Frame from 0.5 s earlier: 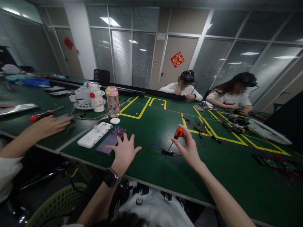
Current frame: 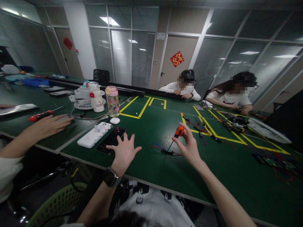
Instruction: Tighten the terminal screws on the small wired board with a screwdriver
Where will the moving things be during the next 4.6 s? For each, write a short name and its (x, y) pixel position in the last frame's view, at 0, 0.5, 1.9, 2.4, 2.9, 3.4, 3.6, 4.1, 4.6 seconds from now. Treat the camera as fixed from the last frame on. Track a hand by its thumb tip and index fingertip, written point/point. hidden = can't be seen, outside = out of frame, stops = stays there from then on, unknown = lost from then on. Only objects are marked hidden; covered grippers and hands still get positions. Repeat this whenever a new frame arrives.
left hand: (139, 145)/(134, 135) (138, 145)/(133, 134) (139, 146)/(133, 134) (150, 148)/(147, 139) (160, 154)/(164, 139) (168, 162)/(170, 153) (167, 163)/(171, 154) (179, 170)/(174, 151) (179, 172)/(173, 151)

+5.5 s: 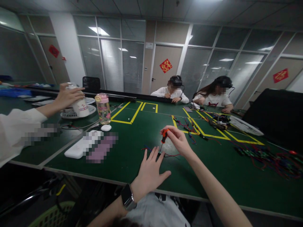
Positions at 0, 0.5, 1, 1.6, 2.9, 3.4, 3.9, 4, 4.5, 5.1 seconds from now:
right hand: (167, 132)/(164, 130) (166, 125)/(162, 124) (170, 129)/(169, 128) (169, 129)/(168, 128) (171, 128)/(168, 125) (171, 128)/(168, 126) (171, 127)/(169, 126) (171, 127)/(168, 126) stops

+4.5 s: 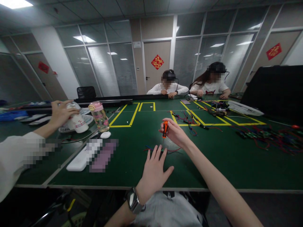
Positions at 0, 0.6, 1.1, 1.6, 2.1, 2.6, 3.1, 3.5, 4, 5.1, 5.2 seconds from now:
orange and black screwdriver: (165, 132) (164, 132) (165, 132) (166, 130) (165, 129) (154, 131) (160, 131) (163, 130) stops
right hand: (167, 123)/(164, 121) (167, 123)/(163, 123) (169, 121)/(166, 122) (168, 121)/(165, 120) (163, 116)/(163, 125) (151, 121)/(153, 127) (157, 120)/(157, 128) (159, 120)/(162, 126) (165, 117)/(163, 125) stops

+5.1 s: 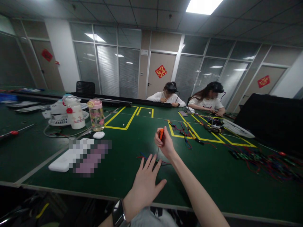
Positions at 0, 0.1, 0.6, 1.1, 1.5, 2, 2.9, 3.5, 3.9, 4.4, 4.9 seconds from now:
right hand: (164, 126)/(159, 133) (163, 127)/(159, 133) (161, 128)/(157, 136) (163, 127)/(158, 136) (160, 127)/(157, 141) (166, 126)/(161, 138) (164, 127)/(160, 141) (164, 128)/(161, 141) (164, 128)/(161, 141) (164, 127)/(161, 141) (166, 128)/(163, 131)

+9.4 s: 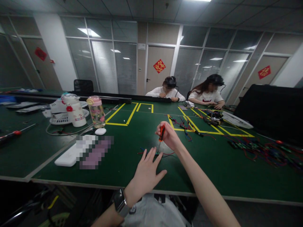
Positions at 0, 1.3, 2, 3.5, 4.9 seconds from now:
left hand: (166, 172)/(163, 153) (163, 168)/(162, 154) (164, 168)/(162, 154) (164, 168)/(162, 155) (129, 153)/(121, 140)

